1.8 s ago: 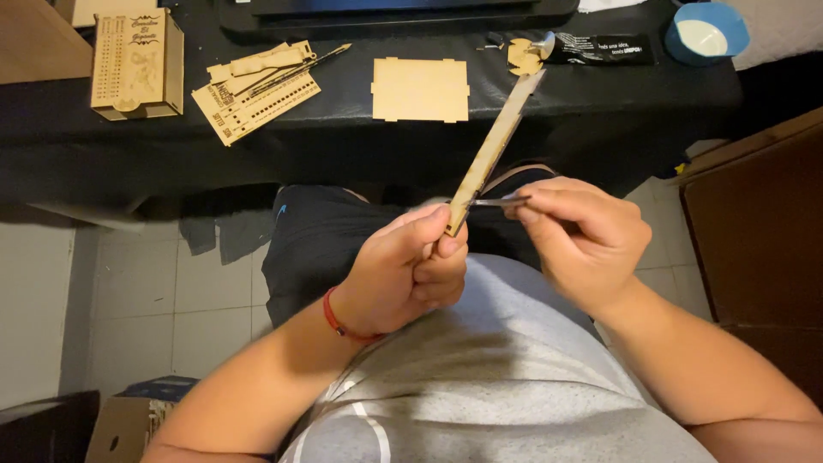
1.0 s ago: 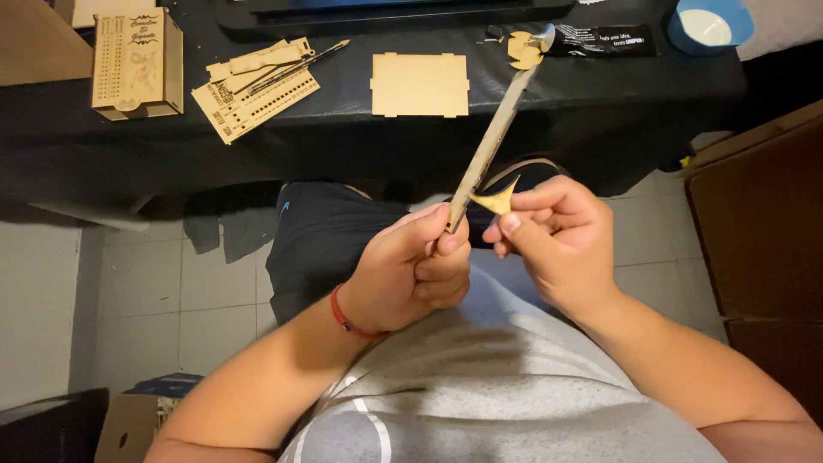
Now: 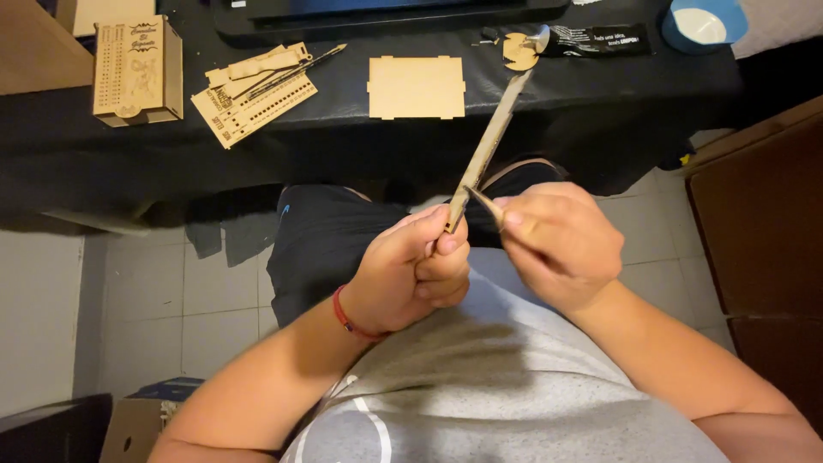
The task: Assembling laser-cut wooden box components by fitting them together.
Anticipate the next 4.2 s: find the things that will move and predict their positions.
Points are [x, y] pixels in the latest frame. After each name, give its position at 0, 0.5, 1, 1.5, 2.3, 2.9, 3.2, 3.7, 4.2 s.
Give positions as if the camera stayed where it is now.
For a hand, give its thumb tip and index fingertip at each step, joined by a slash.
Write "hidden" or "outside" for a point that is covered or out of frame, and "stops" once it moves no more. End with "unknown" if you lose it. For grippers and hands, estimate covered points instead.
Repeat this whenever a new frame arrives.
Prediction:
long notched wooden side strip: [487, 148] [494, 156] [492, 151] [495, 151] [497, 151] [455, 135] [362, 93] [330, 86] [352, 94]
small pointed wooden scrap: [491, 207] [490, 226] [504, 236] [496, 210] [516, 182] [663, 17] [603, 33] [536, 52] [538, 42]
left hand: [443, 213]/[447, 247] [445, 215]/[448, 248] [444, 217]/[447, 250] [447, 219]/[449, 254] [448, 219]/[450, 255] [430, 201]/[422, 237] [352, 161]/[367, 200] [322, 162]/[333, 201] [340, 170]/[346, 207]
right hand: [500, 227]/[499, 224] [526, 236]/[502, 234] [521, 239]/[510, 246] [505, 224]/[512, 205] [528, 199]/[530, 186] [657, 34]/[675, 13] [578, 68]/[572, 62] [551, 64]/[546, 57] [548, 54]/[544, 51]

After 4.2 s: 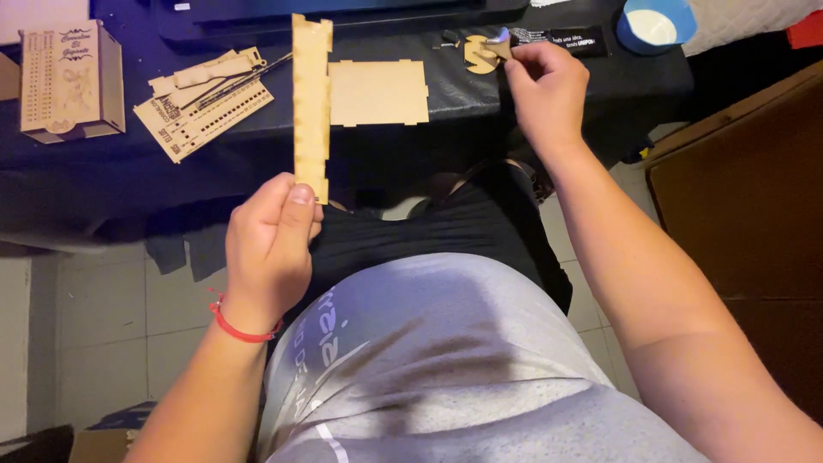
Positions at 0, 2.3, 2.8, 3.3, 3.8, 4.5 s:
long notched wooden side strip: [311, 109] [415, 136] [445, 150] [444, 155] [445, 158] [454, 160]
small pointed wooden scrap: [500, 49] hidden [532, 129] [527, 123] [517, 134] [551, 115]
left hand: [303, 189]/[312, 226] [374, 202]/[371, 248] [398, 223]/[386, 274] [399, 227]/[389, 277] [399, 231]/[391, 276] [407, 235]/[395, 281]
right hand: [511, 61]/[507, 58] [806, 2]/outside [564, 125]/[569, 126] [558, 126]/[561, 127] [543, 136]/[551, 141] [586, 102]/[580, 116]

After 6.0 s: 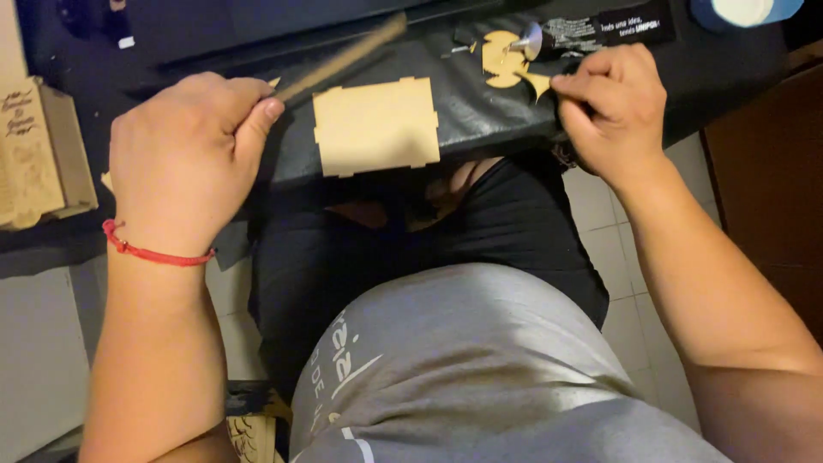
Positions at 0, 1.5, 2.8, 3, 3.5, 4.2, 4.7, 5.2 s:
long notched wooden side strip: [332, 66] [371, 77] [373, 78] [371, 79] [372, 85] [399, 105] [400, 120] [393, 136]
plain rectangular tabbed wooden panel: [377, 126] [377, 126] [377, 126] [377, 126] [390, 131] [405, 151] [412, 170] [416, 186]
left hand: [271, 103]/[261, 109] [310, 82]/[304, 93] [318, 84]/[300, 100] [308, 91]/[296, 105] [308, 99]/[306, 105] [384, 105]/[365, 116] [376, 136]/[357, 146] [368, 149]/[353, 169]
right hand: [567, 85]/[555, 87] [438, 60]/[431, 58] [443, 57]/[434, 68] [444, 56]/[432, 66] [425, 192]/[409, 203] [395, 174]/[388, 164] [403, 203]/[407, 168] [406, 219]/[405, 187]

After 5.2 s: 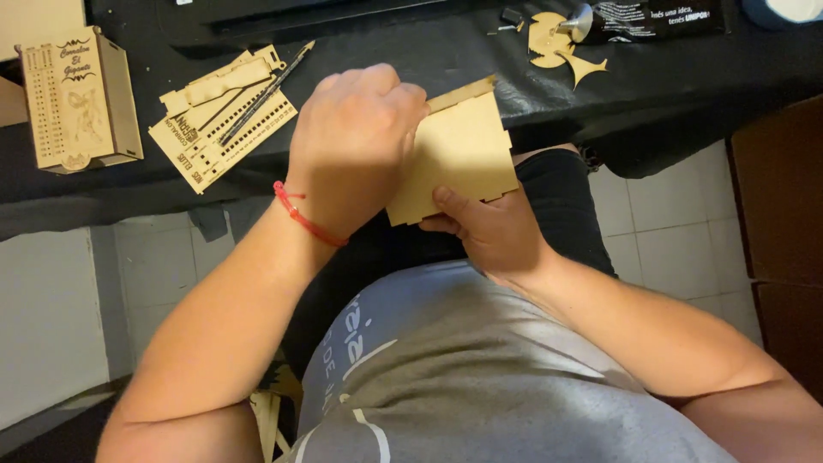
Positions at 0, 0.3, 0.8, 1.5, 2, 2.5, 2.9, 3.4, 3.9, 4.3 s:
long notched wooden side strip: [440, 102] [444, 110] [443, 122] [444, 138] [472, 156] [484, 146] [469, 161] [509, 127] [488, 78] [487, 107]
plain rectangular tabbed wooden panel: [453, 158] [456, 167] [457, 175] [457, 187] hidden hidden hidden [534, 177] [520, 152] [531, 172]
left hand: [413, 113]/[396, 132] [415, 122]/[402, 139] [386, 132]/[393, 151] [385, 148]/[400, 153] [451, 171]/[465, 150] [473, 185]/[506, 166] [459, 202]/[494, 183] [459, 122]/[476, 137] [467, 99]/[479, 97] [458, 120]/[452, 143]
right hand: [441, 190]/[440, 160] [444, 199]/[446, 162] [443, 209]/[447, 178] [446, 223]/[442, 221] [496, 174]/[488, 130] [533, 146]/[531, 115] [492, 196]/[505, 139] [479, 183]/[491, 163] [517, 174]/[519, 124] [527, 191]/[519, 172]

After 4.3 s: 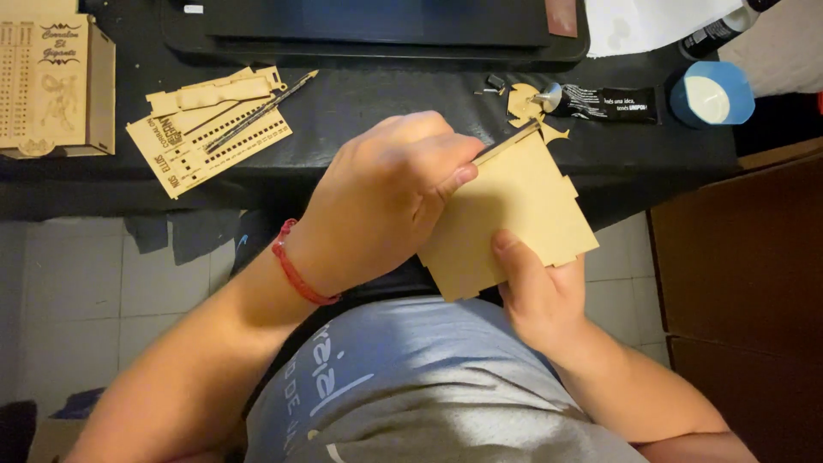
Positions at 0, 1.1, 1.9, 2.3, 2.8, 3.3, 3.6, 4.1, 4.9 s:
long notched wooden side strip: [486, 154] [507, 172] [581, 213] [617, 256] [628, 272] [624, 249] [596, 240] [538, 259] [318, 257]
plain rectangular tabbed wooden panel: [507, 216] [562, 194] [662, 220] [691, 253] [701, 252] [706, 290] [689, 275] [607, 282] [592, 275]
left hand: [461, 161]/[451, 181] [461, 195]/[484, 199] [541, 262]/[541, 301] [574, 312]/[555, 350] [583, 323]/[568, 356] [547, 306]/[552, 330] [530, 305]/[502, 311] [486, 312]/[475, 324] [322, 246]/[350, 268]
right hand: [506, 232]/[500, 214] [563, 195]/[562, 166] [685, 205]/[647, 219] [737, 264]/[664, 248] [709, 232]/[672, 249] [727, 272]/[696, 306] [731, 307]/[658, 300] [669, 326]/[643, 236] [598, 290]/[596, 242]

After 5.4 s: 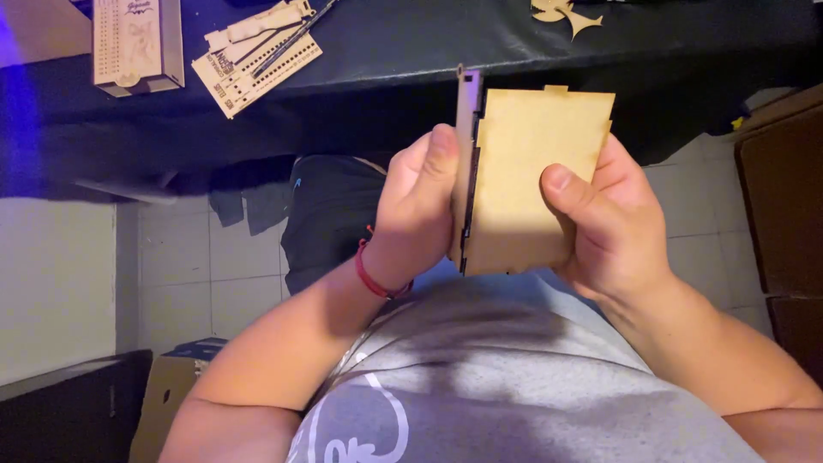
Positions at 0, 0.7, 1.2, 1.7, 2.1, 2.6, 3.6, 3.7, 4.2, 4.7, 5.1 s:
long notched wooden side strip: [465, 167] [472, 170] [477, 175] [483, 159] [480, 162] [475, 163] [477, 168] [479, 169] [470, 151] [476, 145] [510, 130]
plain rectangular tabbed wooden panel: [534, 180] [536, 179] [535, 184] [547, 165] [544, 163] [536, 165] [533, 176] [534, 178] [535, 179] [540, 185] [554, 155]
left hand: [446, 133]/[463, 176] [456, 140]/[478, 176] [467, 148]/[469, 191] [469, 135]/[486, 176] [462, 138]/[477, 178] [457, 141]/[474, 180] [466, 143]/[466, 187] [469, 145]/[468, 187] [467, 145]/[489, 97] [485, 159]/[492, 101] [502, 195]/[468, 72]
right hand: [554, 175]/[546, 124] [552, 173]/[545, 122] [549, 179]/[543, 128] [553, 165]/[562, 111] [546, 163]/[559, 110] [535, 162]/[551, 116] [541, 170]/[544, 127] [541, 173]/[543, 128] [541, 178]/[555, 143] [538, 189]/[554, 148] [565, 177]/[572, 136]

